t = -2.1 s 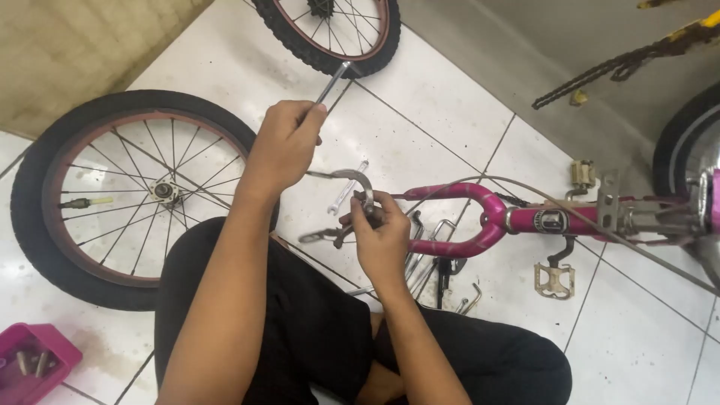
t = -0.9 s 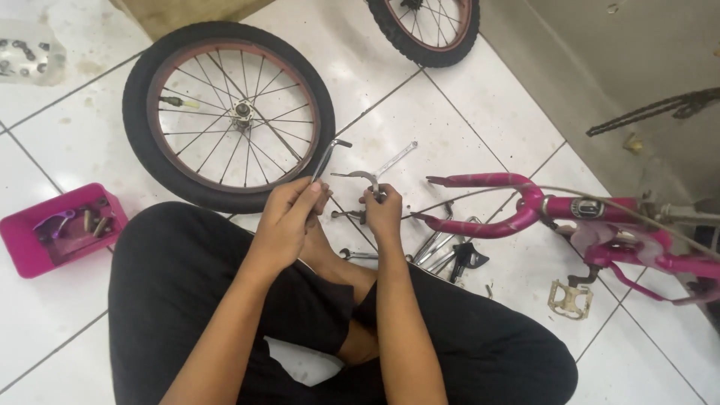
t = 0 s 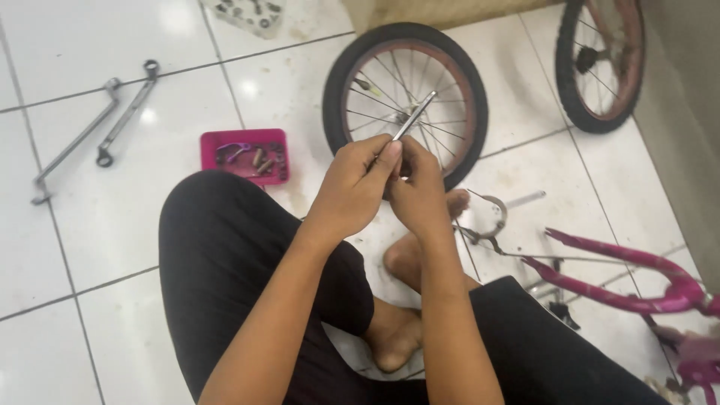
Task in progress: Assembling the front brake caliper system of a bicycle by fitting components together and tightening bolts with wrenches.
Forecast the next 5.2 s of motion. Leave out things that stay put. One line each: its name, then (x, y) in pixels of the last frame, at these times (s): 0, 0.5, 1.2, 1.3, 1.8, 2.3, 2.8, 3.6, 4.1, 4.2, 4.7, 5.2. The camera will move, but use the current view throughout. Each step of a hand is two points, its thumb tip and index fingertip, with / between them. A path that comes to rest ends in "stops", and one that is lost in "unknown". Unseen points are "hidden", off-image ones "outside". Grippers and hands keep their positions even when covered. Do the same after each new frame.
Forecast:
long L-shaped socket wrench: (405, 127) (225, 78) (181, 108) (175, 109) (177, 109) (214, 117) (368, 109) (499, 165) (517, 218) (510, 224) (518, 225) (518, 231)
pink plastic parts box: (245, 158) (271, 139) (253, 141) (258, 148) (271, 148) stops
brake pad with bolt: hidden hidden hidden hidden hidden (275, 139) (389, 124) (498, 190) hidden hidden hidden (519, 204)
left hand: (393, 137)/(401, 180) (228, 89)/(255, 123) (179, 108)/(211, 128) (174, 109)/(206, 128) (174, 110)/(206, 127) (213, 118)/(235, 132) (380, 124)/(385, 141) (486, 175)/(491, 196) (508, 225)/(501, 222) (496, 229)/(492, 226) (519, 230)/(520, 215) (532, 212)/(536, 205)
right hand: (382, 163)/(384, 166) (304, 151)/(328, 130) (271, 152)/(252, 136) (271, 155)/(251, 147) (273, 168)/(264, 149) (277, 142)/(274, 128) (396, 123)/(396, 119) (508, 181)/(499, 176) (537, 227)/(526, 228) (539, 232)/(529, 234) (520, 228)/(521, 228) (527, 213)/(523, 212)

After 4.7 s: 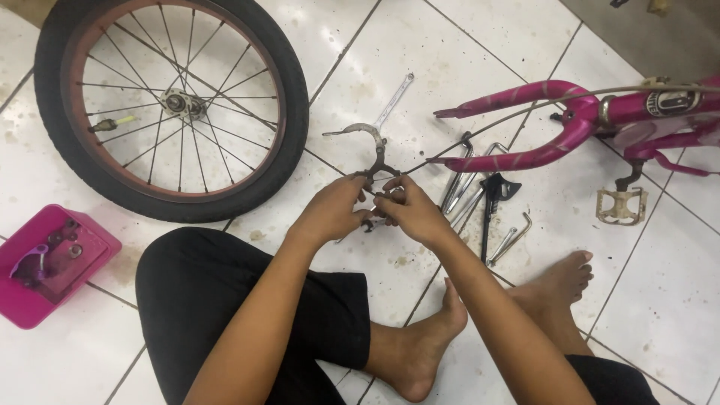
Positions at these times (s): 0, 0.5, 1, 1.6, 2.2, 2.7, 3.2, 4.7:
long L-shaped socket wrench: (362, 210) (355, 230) (355, 230) (355, 230) hidden hidden hidden hidden
brake pad with bolt: hidden (350, 186) (350, 187) (385, 200) (425, 215) stops
brake pad with bolt: (390, 196) (390, 191) (391, 185) (468, 241) hidden hidden hidden hidden
left hand: (367, 214)/(365, 189) (361, 195)/(368, 178) (346, 204)/(354, 180) (388, 212)/(393, 194) (428, 209)/(431, 199) (428, 213)/(430, 204) stops
right hand: (376, 201)/(385, 191) (364, 192)/(368, 182) (376, 185)/(378, 183) (467, 258)/(466, 244) (430, 215)/(428, 206) (430, 224)/(432, 210) (438, 213)/(437, 207) (432, 222)/(430, 219)

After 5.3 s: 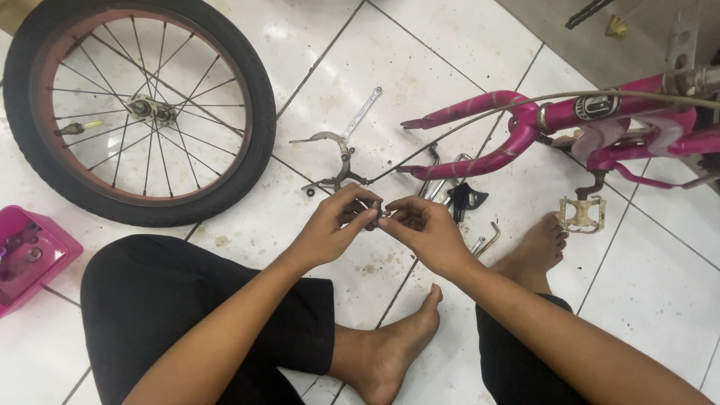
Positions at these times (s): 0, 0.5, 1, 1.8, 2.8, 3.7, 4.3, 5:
brake pad with bolt: (375, 214) (377, 212) (375, 214) (376, 213) (378, 213) (374, 212) (340, 194) (343, 196)
small dark nut: hidden hidden hidden hidden hidden (381, 220) (380, 212) (378, 204)
left hand: (375, 209)/(380, 201) (374, 209)/(379, 202) (374, 211)/(378, 202) (377, 213)/(381, 202) (377, 212)/(381, 203) (376, 212)/(380, 206) (345, 190)/(348, 186) (346, 191)/(351, 185)
right hand: (381, 223)/(387, 212) (384, 214)/(386, 211) (389, 211)/(386, 219) (384, 219)/(386, 214) (385, 218)/(388, 211) (387, 229)/(388, 217) (397, 224)/(395, 215) (421, 213)/(412, 200)

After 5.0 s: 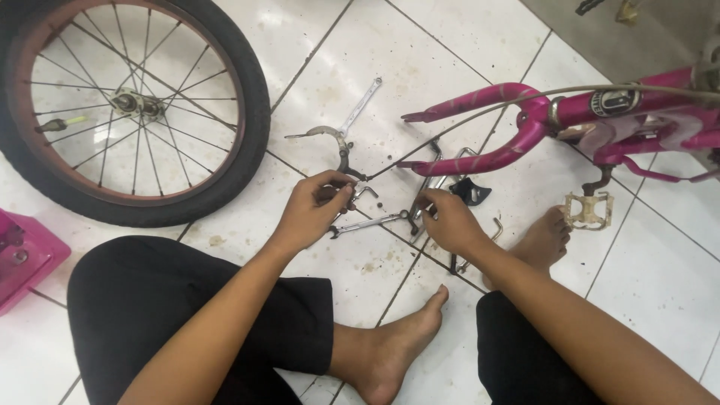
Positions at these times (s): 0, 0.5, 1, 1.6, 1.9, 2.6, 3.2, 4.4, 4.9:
brake pad with bolt: (347, 196) (352, 192) (352, 191) (342, 186) (341, 187) (346, 185) (356, 201) (295, 147) (291, 147)
small combination wrench: (369, 223) (369, 223) (369, 223) (369, 223) (369, 223) (358, 224) (414, 232) (419, 237) (419, 237)
flat silver wrench: (361, 105) (361, 105) (361, 105) (361, 105) (361, 105) (361, 105) (361, 105) (361, 105) (368, 118)
black kickstand: (468, 194) (468, 194) (455, 206) (452, 211) (401, 237) stops
left hand: (350, 191)/(355, 185) (353, 190)/(354, 182) (354, 189)/(357, 179) (345, 192)/(348, 175) (345, 191)/(353, 175) (352, 193)/(356, 174) (359, 199)/(362, 188) (306, 154)/(301, 135) (298, 153)/(298, 137)
right hand: (426, 212)/(416, 199) (416, 256)/(408, 223) (418, 251)/(433, 217) (404, 238)/(397, 214) (406, 223)/(397, 208) (394, 224)/(390, 214) (413, 190)/(411, 181) (405, 177)/(402, 169) (367, 128)/(375, 134)

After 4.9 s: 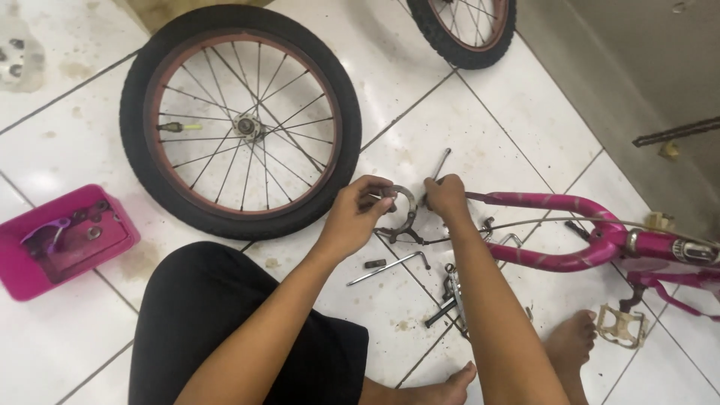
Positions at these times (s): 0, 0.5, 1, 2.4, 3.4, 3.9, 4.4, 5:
brake pad with bolt: (386, 194) (389, 191) (384, 197) (397, 217) (399, 226) (368, 217) (368, 227) (372, 227)
flat silver wrench: (435, 174) (425, 235) (419, 285) hidden hidden (449, 293) stops
left hand: (392, 201)/(394, 186) (389, 198)/(397, 182) (391, 204)/(392, 189) (398, 222)/(399, 205) (404, 231)/(403, 217) (365, 219)/(363, 212) (367, 239)/(366, 229) (373, 235)/(375, 225)
right hand: (431, 182)/(435, 189) (434, 249)/(426, 248) (424, 277)/(424, 269) (393, 233)/(404, 222) (395, 235)/(406, 223) (436, 238)/(449, 224) (405, 265)/(409, 249) (432, 264)/(432, 258)

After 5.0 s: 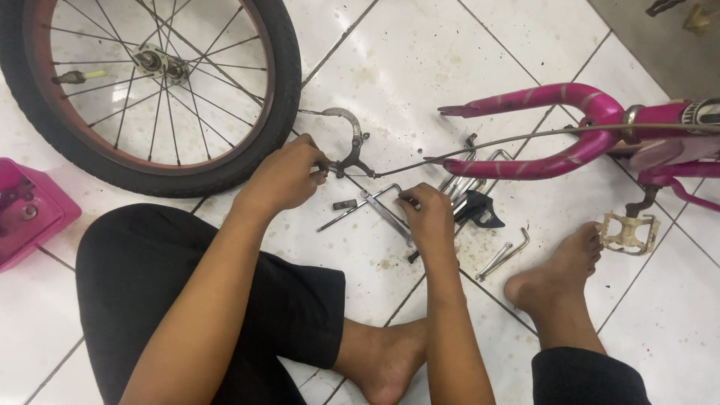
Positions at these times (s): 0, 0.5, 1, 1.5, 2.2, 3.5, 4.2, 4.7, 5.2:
metal brake caliper: (357, 138) (357, 138) (357, 138) (346, 135) (357, 132) (364, 130) (373, 136) (371, 130) (364, 147)
brake pad with bolt: (319, 169) (313, 154) (311, 157) (309, 155) (308, 147) (318, 160) (330, 172) (338, 156) (337, 147)
left hand: (321, 177)/(325, 166) (308, 161)/(309, 151) (303, 161)/(303, 148) (300, 161)/(301, 150) (306, 152)/(308, 140) (318, 164)/(319, 156) (334, 185)/(337, 164) (338, 158)/(341, 148) (338, 142)/(339, 139)
right hand: (400, 201)/(399, 195) (404, 202)/(404, 192) (316, 191)/(315, 183) (333, 172)/(332, 165) (345, 174)/(374, 135) (349, 177)/(382, 128) (361, 181)/(391, 135) (364, 168)/(389, 132) (336, 192)/(331, 182)

